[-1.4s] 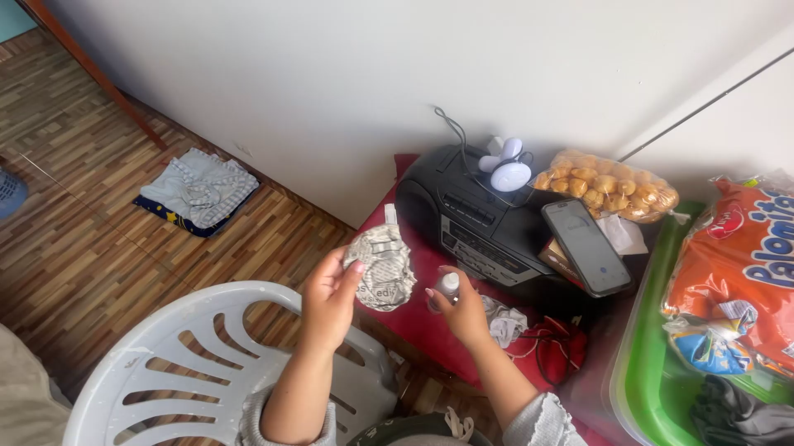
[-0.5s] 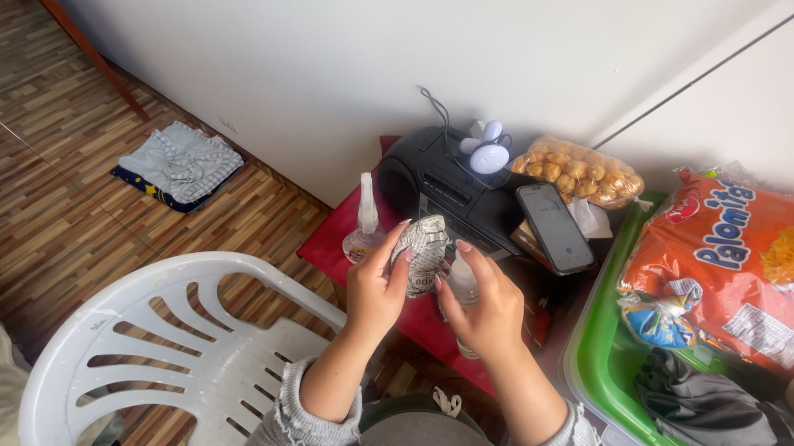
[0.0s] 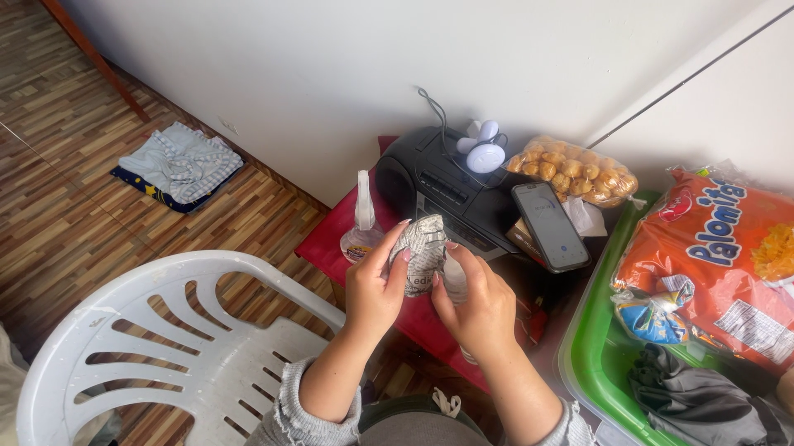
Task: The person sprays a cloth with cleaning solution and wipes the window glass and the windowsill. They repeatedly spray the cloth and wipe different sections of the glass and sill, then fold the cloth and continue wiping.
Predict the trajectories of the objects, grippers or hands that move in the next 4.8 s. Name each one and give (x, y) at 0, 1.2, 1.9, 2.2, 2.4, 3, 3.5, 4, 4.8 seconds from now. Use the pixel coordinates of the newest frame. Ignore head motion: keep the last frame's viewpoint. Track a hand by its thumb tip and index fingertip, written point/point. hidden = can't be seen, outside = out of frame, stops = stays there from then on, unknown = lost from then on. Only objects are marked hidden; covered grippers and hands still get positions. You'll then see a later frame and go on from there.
crumpled newspaper wad: (422, 253) (411, 254) (400, 264) (406, 258) (413, 264) (441, 278) (444, 279) (467, 278) (583, 305)
small clear spray bottle with blue label: (455, 285) (466, 279) hidden hidden hidden hidden hidden hidden (473, 288)
left hand: (405, 253)/(405, 223) (391, 254)/(390, 227) (380, 261)/(376, 236) (388, 255)/(383, 229) (397, 256)/(390, 226) (427, 264)/(443, 248) (432, 262)/(450, 251) (452, 261)/(448, 221) (581, 267)/(574, 247)
right hand: (434, 275)/(449, 245) (457, 265)/(513, 235) (411, 277)/(416, 257) (418, 292)/(431, 248) (460, 249)/(455, 235) (446, 263)/(447, 252) (449, 266)/(444, 258) (496, 261)/(492, 254) (617, 314)/(613, 286)

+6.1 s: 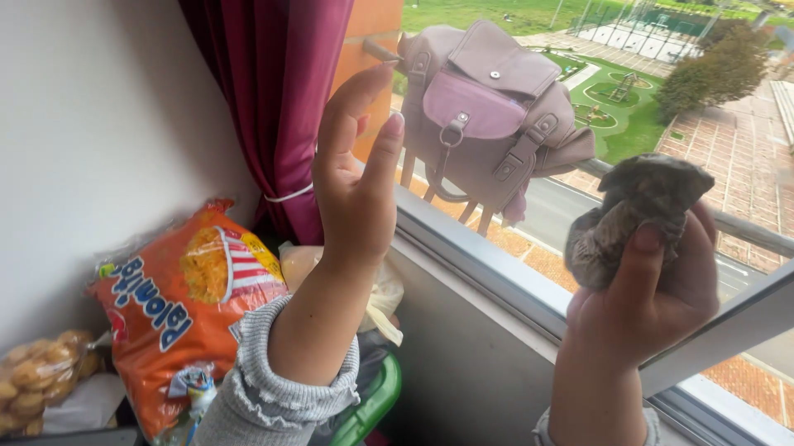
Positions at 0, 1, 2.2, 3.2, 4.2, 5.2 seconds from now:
crumpled newspaper wad: (633, 217) outside outside (419, 24) outside (431, 7)
burgundy curtain: (275, 105) (245, 66) (244, 74) (240, 74) (229, 75) (230, 71)
left hand: (395, 121)/(388, 79) (323, 41)/outside (326, 45)/outside (324, 44)/outside (319, 47)/outside (329, 50)/outside
right hand: (649, 226)/(640, 206) outside outside (414, 35)/(411, 43) outside (426, 13)/(428, 22)

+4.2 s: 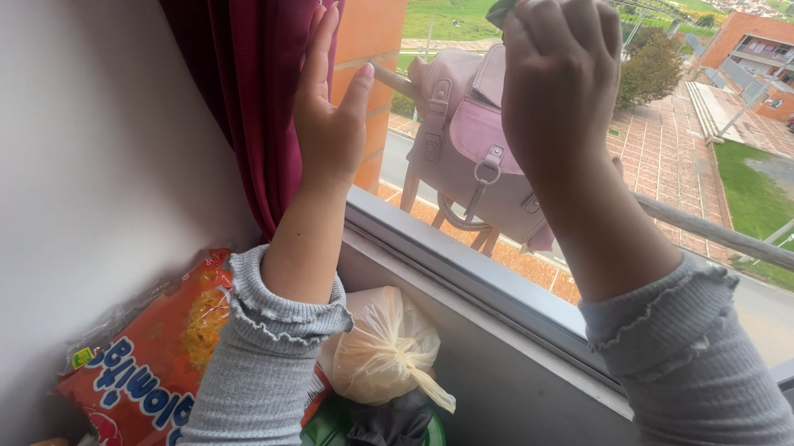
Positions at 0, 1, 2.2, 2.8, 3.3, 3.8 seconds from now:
crumpled newspaper wad: (501, 15) (524, 33) (497, 149) (550, 147) (521, 32) (526, 37)
burgundy curtain: (251, 109) (259, 107) (290, 109) (290, 109) (272, 104) (269, 107)
left hand: (363, 73)/(334, 11) (376, 77)/(350, 14) (496, 149)/(493, 118) (502, 178)/(533, 141) (421, 71)/(418, 14) (402, 81)/(399, 27)
right hand: (523, 12)/(516, 23) (518, 40)/(516, 51) (526, 132)/(526, 112) (519, 177)/(567, 131) (564, 62)/outside (600, 4)/outside

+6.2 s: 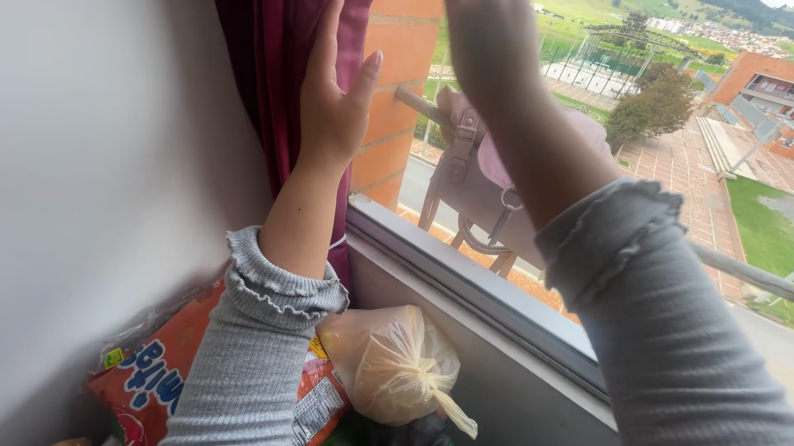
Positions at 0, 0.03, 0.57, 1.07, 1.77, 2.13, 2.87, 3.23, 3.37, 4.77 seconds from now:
crumpled newspaper wad: hidden hidden hidden (472, 167) (595, 290) (574, 307) (596, 313) (754, 109) (703, 76) (653, 47)
burgundy curtain: (279, 111) (280, 111) (281, 110) (302, 135) (382, 164) (382, 164) (382, 164) (311, 129) (296, 122) (288, 109)
left hand: (372, 57)/outside (373, 58)/outside (374, 59)/outside (418, 92)/(416, 55) (558, 304)/(562, 278) (531, 298)/(560, 293) (553, 273)/(559, 247) (419, 113)/(421, 64) (373, 84)/(368, 29) (354, 73)/(359, 13)

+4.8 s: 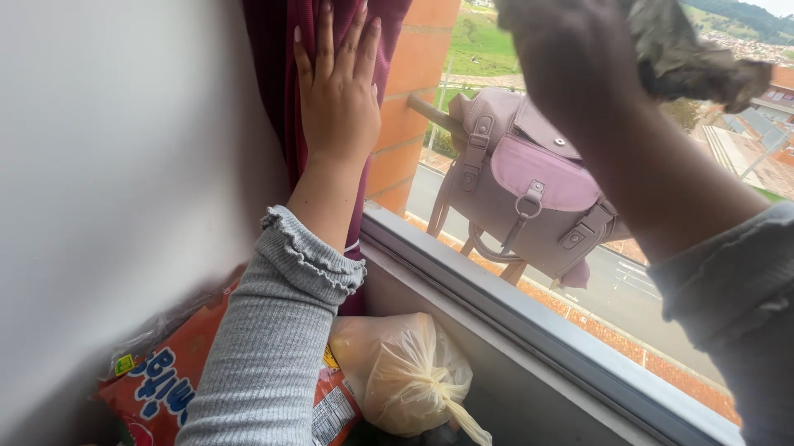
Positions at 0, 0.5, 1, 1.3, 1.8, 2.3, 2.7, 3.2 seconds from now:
crumpled newspaper wad: (680, 52) (640, 46) (605, 42) (587, 39) (558, 58) (553, 74) (527, 80) (588, 44)
left hand: (370, 76)/(377, 16) (371, 73)/(379, 19) (379, 60)/(378, 18) (380, 60)/(376, 18) (378, 64)/(377, 18) stops

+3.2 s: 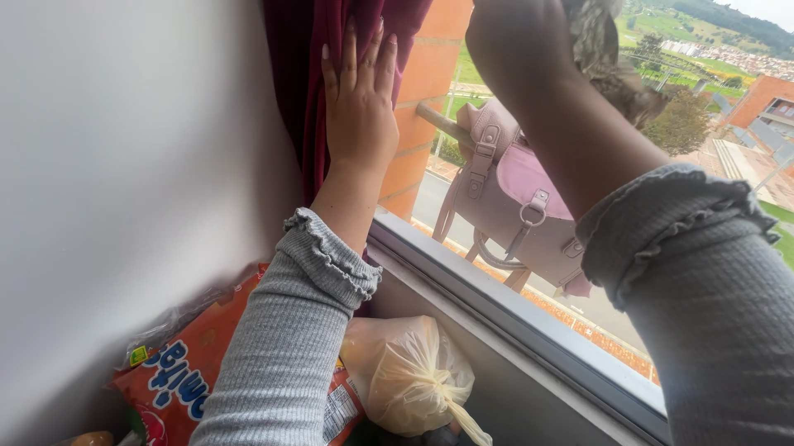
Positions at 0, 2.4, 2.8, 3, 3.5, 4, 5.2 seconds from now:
crumpled newspaper wad: (603, 56) hidden (595, 78) (571, 137) (536, 140) (656, 159) (615, 31)
burgundy curtain: (313, 114) (309, 126) (310, 124) (316, 121) (360, 139) (404, 148) (360, 111)
left hand: (393, 74)/(392, 34) (378, 98)/(387, 37) (377, 98)/(386, 37) (381, 98)/(393, 44) (462, 136)/(474, 136) (587, 230)/(585, 206) (478, 89)/(489, 30)

